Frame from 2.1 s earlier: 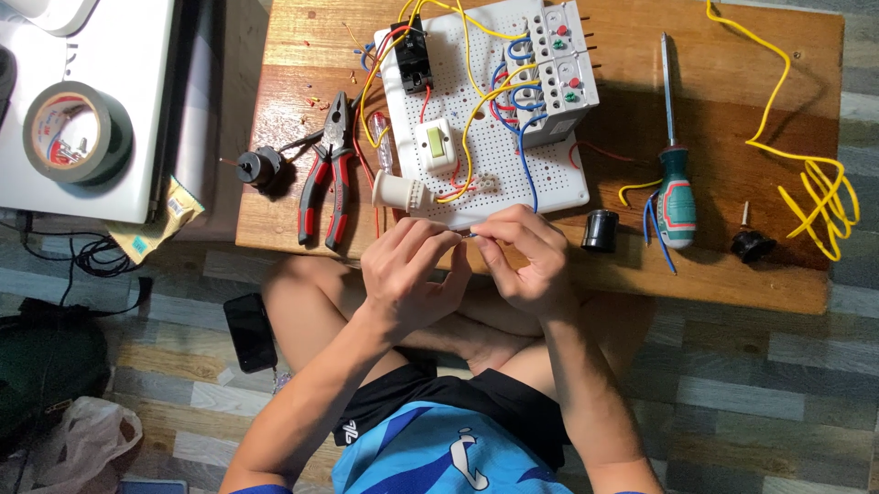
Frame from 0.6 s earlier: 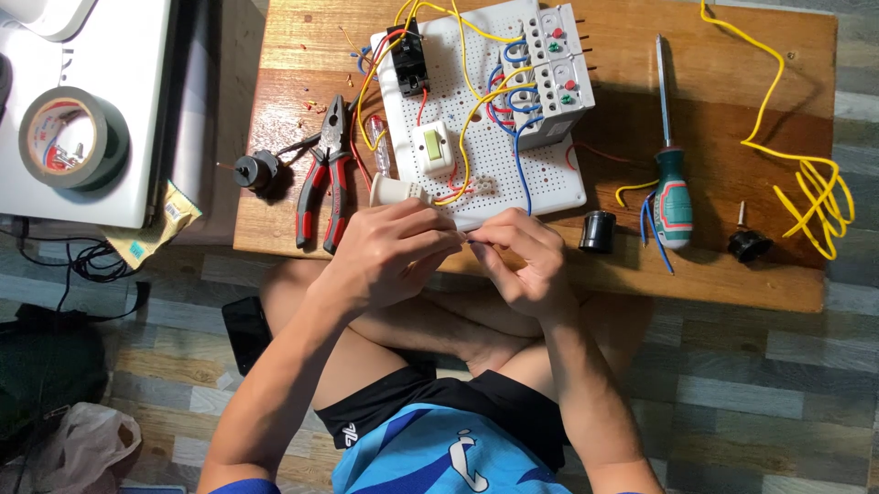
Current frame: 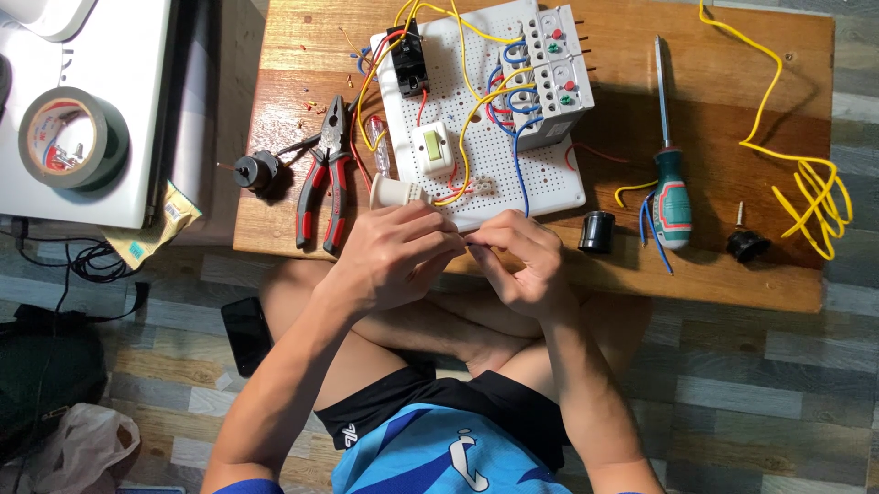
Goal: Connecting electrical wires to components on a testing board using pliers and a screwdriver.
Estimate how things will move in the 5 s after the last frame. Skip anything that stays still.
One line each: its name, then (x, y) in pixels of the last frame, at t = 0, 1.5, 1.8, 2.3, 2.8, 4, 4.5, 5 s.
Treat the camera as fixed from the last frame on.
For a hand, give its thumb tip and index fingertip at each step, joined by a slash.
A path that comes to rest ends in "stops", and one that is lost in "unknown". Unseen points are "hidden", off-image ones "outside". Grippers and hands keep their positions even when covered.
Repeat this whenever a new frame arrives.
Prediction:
blue wire: (525, 195) (525, 194) (525, 194) (526, 195) (521, 194) (517, 189) (523, 163) (520, 168)
white perforated testing board with components: (479, 121) (479, 121) (479, 121) (479, 121) (479, 121) (479, 121) (465, 124) (459, 123)
left hand: (453, 240)/(450, 250) (452, 248)/(451, 246) (454, 245)/(446, 256) (449, 246)/(447, 250) (447, 242)/(458, 246) (453, 237)/(453, 242) (469, 244)/(468, 234) (470, 242)/(471, 231)
right hand: (467, 243)/(464, 242) (471, 243)/(467, 247) (470, 243)/(465, 245) (469, 244)/(464, 246) (468, 243)/(463, 244) (479, 226)/(476, 231) (522, 179)/(506, 186) (511, 171)/(498, 177)

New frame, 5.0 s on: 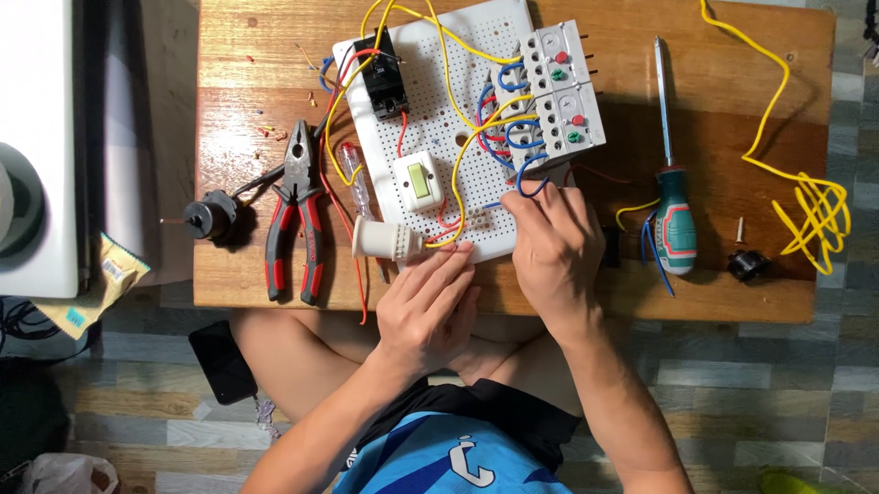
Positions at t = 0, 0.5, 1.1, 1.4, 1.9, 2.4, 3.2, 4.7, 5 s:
blue wire: (525, 192) (526, 193) (499, 183) (517, 192) (523, 188) (533, 181) stops
small clear-handled tester screwdriver: (358, 185) (358, 185) (358, 185) (358, 185) (358, 185) (357, 150) (282, 95) (507, 197) (508, 199)
white perforated testing board with components: (450, 140) (455, 138) (474, 149) stops
left hand: (475, 280)/(475, 268) (477, 281)/(477, 273) (650, 258)/(689, 246) (646, 231)/(671, 230) (385, 246)/(397, 237) (346, 165)/(335, 121) (266, 114)/outside (499, 214)/(546, 160) (493, 212)/(550, 169)
right hand: (515, 196)/(500, 202) (514, 199)/(503, 206) (497, 202)/(492, 210) (507, 213)/(503, 216) (517, 205)/(513, 220) (518, 209)/(513, 207) (519, 208)/(514, 208) (523, 210)/(521, 206) (527, 217)/(518, 209)

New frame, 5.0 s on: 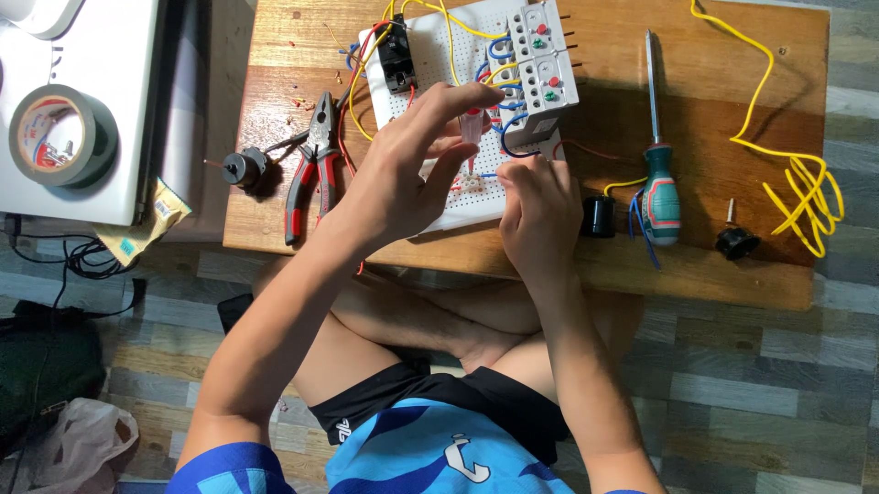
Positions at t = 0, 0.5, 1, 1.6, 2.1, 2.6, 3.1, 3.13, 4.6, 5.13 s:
small clear-handled tester screwdriver: (471, 132) (473, 141) (470, 152) (468, 157) (468, 165) hidden hidden hidden hidden hidden
left hand: (463, 151)/(495, 94) (471, 150)/(499, 115) (466, 131)/(499, 80) (476, 131)/(488, 86) (487, 135)/(479, 130) (471, 160)/(495, 126) (492, 138)/(479, 111) (489, 137)/(483, 109) (489, 135)/(469, 113) (489, 134)/(473, 121)

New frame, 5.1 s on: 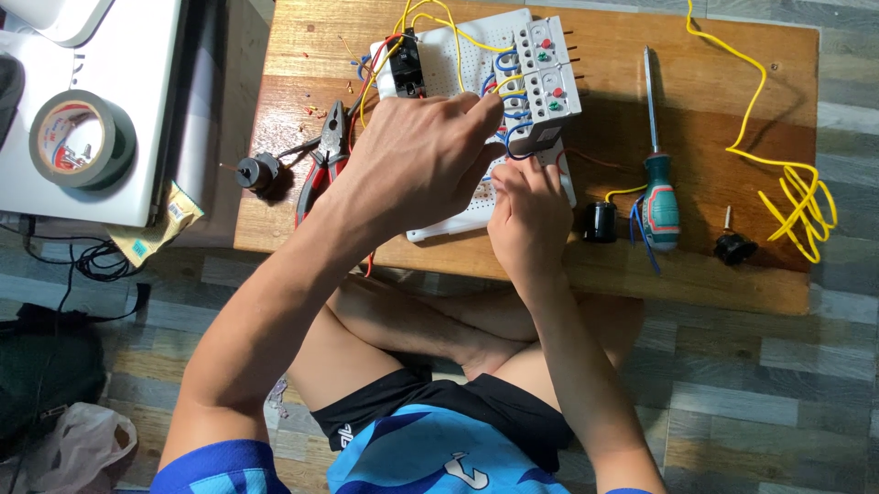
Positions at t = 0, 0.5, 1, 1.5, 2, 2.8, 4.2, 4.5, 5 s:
left hand: (491, 135)/(476, 122) (497, 129)/(476, 118) (473, 140)/(476, 121) (487, 132)/(461, 147) (472, 140)/(471, 138) (476, 120)/(453, 153) (497, 119)/(462, 135) (482, 130)/(470, 125) (519, 139)/(464, 159)

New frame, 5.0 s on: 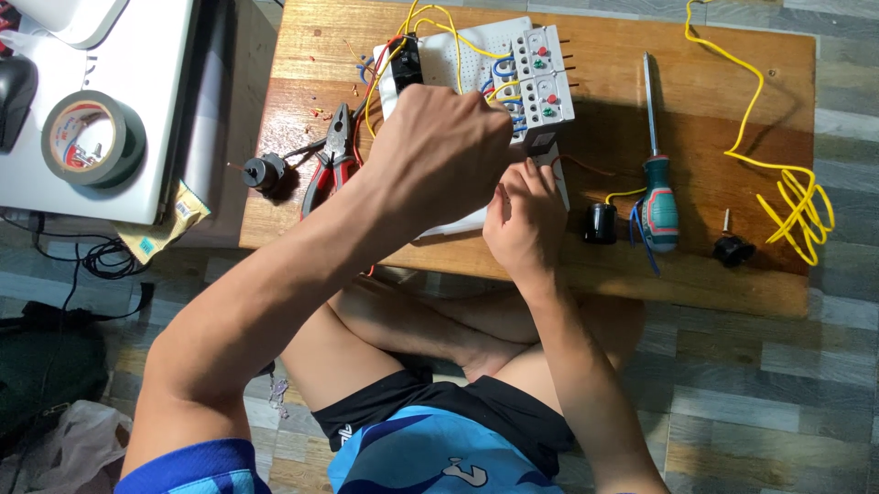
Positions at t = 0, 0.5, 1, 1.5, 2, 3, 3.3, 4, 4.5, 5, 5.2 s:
blue wire: (518, 147) (507, 158) (506, 156) (505, 156) (505, 158) (510, 164) (505, 162) (509, 157) (514, 150) (500, 150) (502, 144)
small clear-handled tester screwdriver: hidden hidden hidden hidden hidden hidden (465, 171) (313, 274) (322, 329) (313, 364) (316, 371)
left hand: (516, 142)/(462, 162) (473, 146)/(465, 158) (477, 124)/(460, 149) (476, 140)/(463, 148) (487, 124)/(456, 134) (488, 157)/(502, 109) (454, 135)/(432, 137) (300, 273)/(299, 253) (312, 325)/(313, 312) (292, 356)/(309, 348) (293, 366)/(309, 369)
right hand: (501, 190)/(500, 188) (494, 191)/(491, 182) (490, 189)/(492, 182) (489, 190)/(490, 185) (481, 196)/(484, 179) (478, 196)/(480, 179) (470, 196)/(475, 177) (477, 197)/(478, 178) (482, 180)/(484, 186) (477, 182)/(463, 177) (471, 183)/(461, 170)

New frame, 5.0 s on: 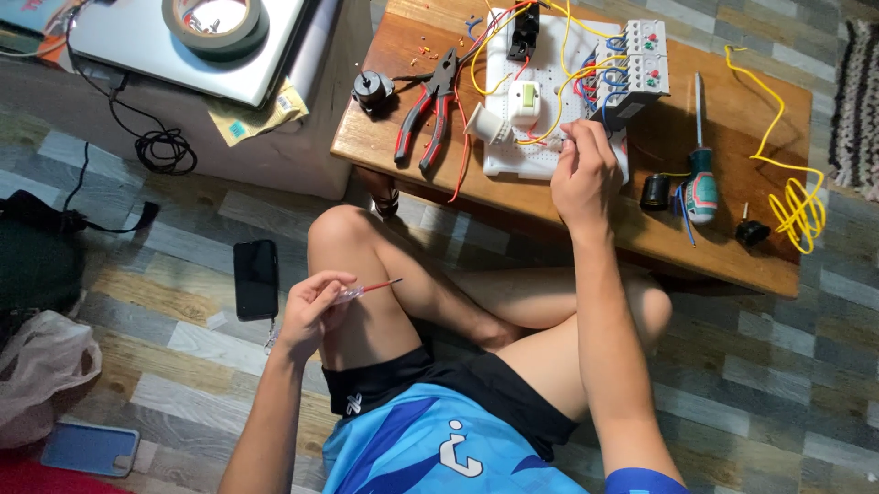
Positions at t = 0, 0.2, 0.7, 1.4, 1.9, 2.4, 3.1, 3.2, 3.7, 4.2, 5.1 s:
blue wire: (602, 115) (601, 112) (580, 152) (572, 187) (568, 185) (567, 175) (582, 169) (582, 170) (569, 176) (575, 170) (571, 157)
small clear-handled tester screwdriver: (354, 292) (362, 297) (518, 141) hidden hidden hidden hidden hidden hidden hidden hidden
white perforated testing board with components: (556, 96) (556, 96) (557, 110) (562, 114) (559, 107) stops
left hand: (338, 280)/(351, 277) (342, 287)/(354, 294) (508, 150)/(513, 138) (560, 137)/(552, 130) (559, 142)/(543, 137) (577, 149)/(548, 157) (573, 147)/(560, 153) (573, 150)/(571, 159) (580, 142)/(566, 146) (580, 144)/(568, 147) (529, 106)/(518, 101)
right hand: (571, 141)/(561, 133) (562, 142)/(558, 128) (536, 167)/(545, 149) (532, 199)/(544, 173) (529, 199)/(545, 174) (518, 198)/(543, 167) (519, 198)/(543, 169) (518, 200)/(543, 171) (520, 209)/(545, 185) (524, 201)/(544, 181) (539, 172)/(538, 151)

